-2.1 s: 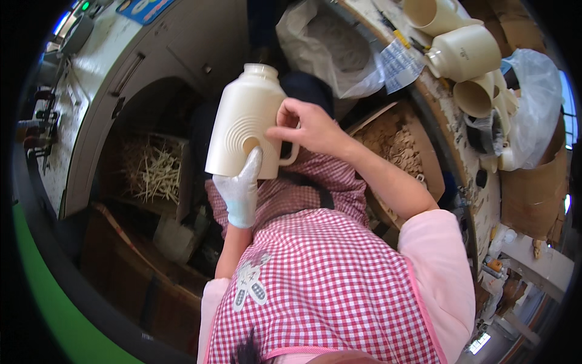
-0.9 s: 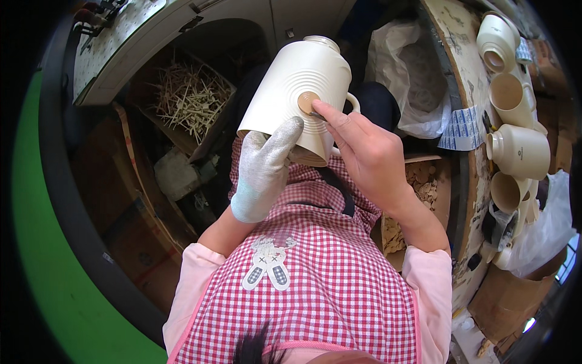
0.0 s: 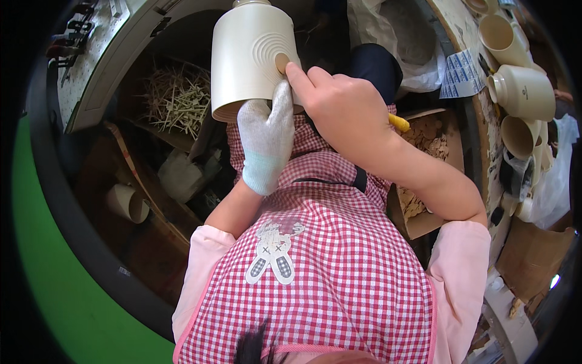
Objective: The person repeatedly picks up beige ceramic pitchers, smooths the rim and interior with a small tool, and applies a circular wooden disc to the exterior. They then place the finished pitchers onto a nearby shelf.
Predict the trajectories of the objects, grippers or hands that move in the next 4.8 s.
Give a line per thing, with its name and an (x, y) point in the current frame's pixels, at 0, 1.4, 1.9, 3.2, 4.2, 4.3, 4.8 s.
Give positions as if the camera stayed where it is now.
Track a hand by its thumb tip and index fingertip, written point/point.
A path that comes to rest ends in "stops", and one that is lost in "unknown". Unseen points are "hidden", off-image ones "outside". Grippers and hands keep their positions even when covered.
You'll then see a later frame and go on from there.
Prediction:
beige pitcher with handle: (255, 59) (249, 55) (246, 53) (343, 25) hidden hidden hidden
yellow-handled trimming knife: (393, 120) (377, 113) (373, 111) (434, 40) (472, 29) stops
round wooden disc: (283, 63) (267, 49) (266, 44) (336, 50) hidden hidden hidden
left hand: (287, 83)/(290, 79) (262, 70)/(264, 58) (273, 65)/(276, 64) (245, 60)/(242, 44) unknown
right hand: (313, 92)/(295, 65) (302, 74)/(279, 49) (293, 72)/(277, 45) outside (401, 10)/(396, 1) (397, 11)/(392, 4) (366, 32)/(362, 25)

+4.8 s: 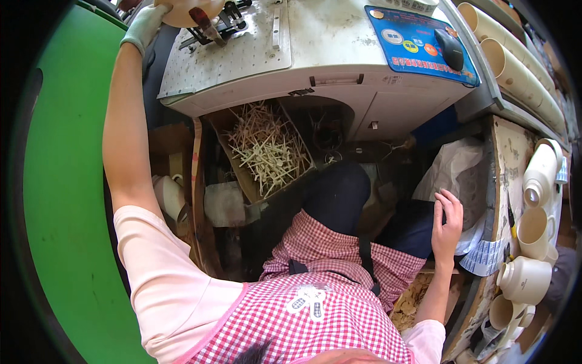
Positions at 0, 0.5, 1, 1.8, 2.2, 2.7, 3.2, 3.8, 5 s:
beige pitcher with handle: (191, 11) hidden hidden outside stops
beige pitcher with handle: (170, 197) (170, 197) (180, 179) (359, 273) (372, 270) (329, 240) (308, 233) (301, 234) (240, 147)
yellow-handled trimming knife: (513, 226) (513, 226) (513, 226) (513, 226) (511, 211) (393, 247) (356, 236) (352, 291) (512, 219)
beige plastic sprue: hidden hidden hidden (346, 206) (341, 238) (315, 244) (343, 270) (318, 281) (199, 143)
left hand: (165, 6)/(166, 6) (160, 97)/(158, 90) (186, 195)/(181, 195) (328, 233)/(340, 196) (349, 252)/(353, 238) (325, 258)/(323, 238) (340, 261)/(336, 253) (326, 267)/(319, 261) (210, 140)/(207, 138)
right hand: (439, 203)/(440, 195) (428, 221)/(429, 212) (399, 237)/(400, 227) (346, 277)/(386, 219) (512, 212)/(514, 205) (401, 246)/(400, 240) (348, 239)/(360, 240) (327, 268)/(332, 286) (456, 213)/(455, 212)

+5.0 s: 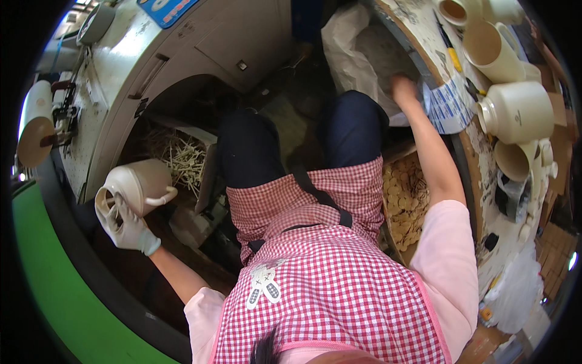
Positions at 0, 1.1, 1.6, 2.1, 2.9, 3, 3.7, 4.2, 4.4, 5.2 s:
beige pitcher with handle: (36, 126) (36, 126) (36, 126) (36, 126) (36, 126) (36, 126) (36, 126) hidden hidden outside
beige pitcher with handle: (138, 187) (158, 200) (167, 227) (194, 220) (197, 213) (195, 196) (220, 157) (268, 147) (285, 150) (296, 157)
translucent sealing ring: hidden (182, 206) (110, 171) (206, 224) hidden hidden hidden hidden hidden hidden
beige plastic sprue: (113, 211) (168, 211) (115, 197) hidden hidden hidden hidden hidden hidden hidden
left hand: (117, 202)/(115, 203) (195, 211)/(151, 206) (191, 224)/(135, 226) (235, 226)/(175, 215) (242, 222)/(191, 202) (205, 218)/(167, 203) (208, 208)/(217, 167) (237, 198)/(251, 156) (249, 191)/(264, 156) (255, 198)/(272, 165)
right hand: (395, 83)/(394, 83) (195, 226)/(175, 215) (120, 184)/(111, 159) (230, 233)/(211, 231) (234, 239)/(235, 224) (213, 187)/(225, 177) (46, 116)/(64, 79) unknown

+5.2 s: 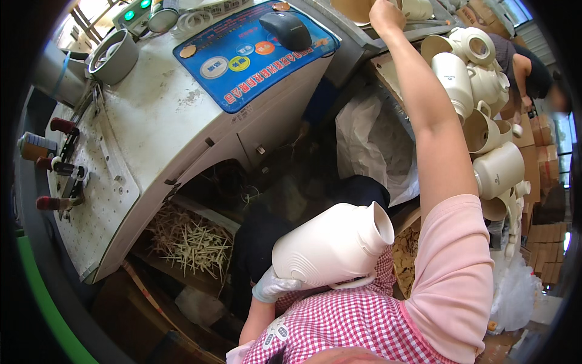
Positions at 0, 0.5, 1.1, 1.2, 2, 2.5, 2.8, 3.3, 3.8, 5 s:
beige pitcher with handle: (329, 246) (333, 246) (315, 229) (311, 229) (335, 245) (324, 244) (325, 246) (326, 245) (318, 250) (331, 240)
round wooden disc: hidden hidden hidden hidden (363, 253) (351, 264) (344, 267) (343, 273) (328, 269) (331, 258)
left hand: (298, 285)/(303, 253) (300, 283)/(304, 253) (288, 272)/(286, 249) (296, 276)/(290, 253) (326, 273)/(325, 253) (326, 276)/(323, 255) (331, 276)/(327, 259) (334, 277)/(327, 262) (323, 274)/(312, 258) (340, 265)/(325, 246)
right hand: outside/(384, 3) (371, 6)/outside (419, 208)/(414, 211) (411, 226)/(410, 227) (378, 254)/(373, 248) (354, 268)/(350, 260) (348, 269)/(348, 264) (345, 273)/(347, 272) (332, 262)/(350, 255) (346, 251)/(357, 232)

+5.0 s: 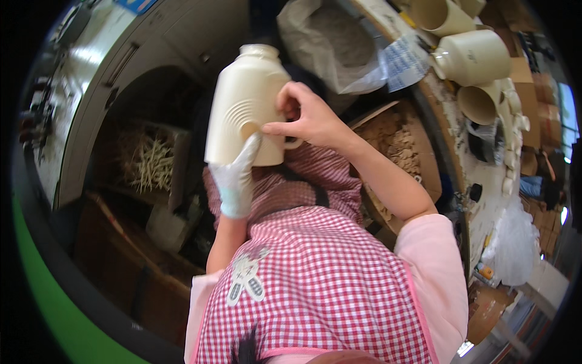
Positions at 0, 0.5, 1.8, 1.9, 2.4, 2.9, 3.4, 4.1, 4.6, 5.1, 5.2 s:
beige pitcher with handle: (247, 109) (248, 116) (249, 116) (255, 118) (252, 108) (256, 115) (235, 142) (244, 142) (240, 129) (252, 122) (251, 118)
yellow-handled trimming knife: hidden hidden (347, 117) (364, 103) (347, 56) (340, 85) (286, 91) (269, 119) (257, 139) (336, 85) (336, 86)
round wooden disc: (250, 131) (233, 136) (225, 152) (226, 158) (208, 144) (223, 139) (242, 145) (255, 136) (250, 123) (232, 153) (229, 148)
left hand: (258, 136)/(243, 118) (227, 141)/(229, 126) (227, 154)/(223, 133) (228, 162)/(220, 136) (213, 147)/(208, 127) (224, 144)/(220, 129) (230, 156)/(236, 136) (244, 150)/(247, 137) (243, 139)/(249, 132) (231, 152)/(227, 136) (228, 144)/(222, 130)
right hand: (269, 123)/(283, 103) (388, 4)/outside (315, 81)/(308, 65) (337, 55)/(325, 51) (288, 99)/(290, 53) (304, 90)/(310, 62) (301, 97)/(287, 87) (290, 160)/(260, 139) (279, 143)/(263, 122) (314, 88)/(318, 58) (305, 95)/(316, 53)

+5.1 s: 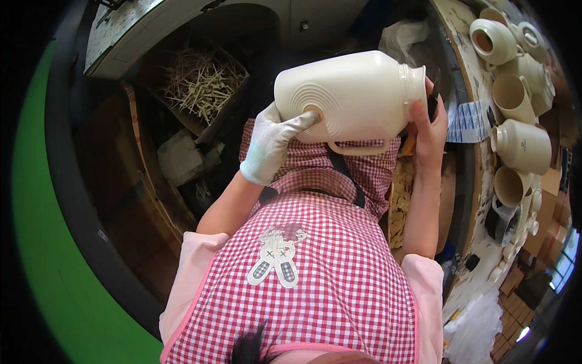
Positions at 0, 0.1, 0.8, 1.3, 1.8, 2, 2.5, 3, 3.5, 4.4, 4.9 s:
beige pitcher with handle: (346, 98) (348, 94) (369, 78) (269, 71) (77, 67) hidden hidden hidden hidden hidden hidden
beige pitcher with handle: hidden hidden hidden hidden hidden hidden hidden hidden hidden (83, 197) (73, 206)
yellow-handled trimming knife: (429, 109) (433, 109) (449, 102) (463, 62) (492, 100) hidden hidden hidden hidden hidden hidden
round wooden disc: (313, 114) (312, 108) (327, 84) (238, 105) (70, 89) hidden hidden hidden hidden hidden hidden
left hand: (318, 111)/(312, 97) (318, 104)/(310, 90) (323, 80)/(322, 70) (258, 82)/(267, 69) (93, 105)/(87, 93) unknown
right hand: (415, 101)/(416, 81) (410, 101)/(420, 77) (433, 82)/(428, 74) (450, 47)/(447, 55) (461, 67)/(464, 59) (389, 71)/(387, 64) (367, 78)/(366, 73) (365, 79)/(364, 75) (368, 77)/(370, 75) (393, 82)/(396, 73) (413, 103)/(418, 97)

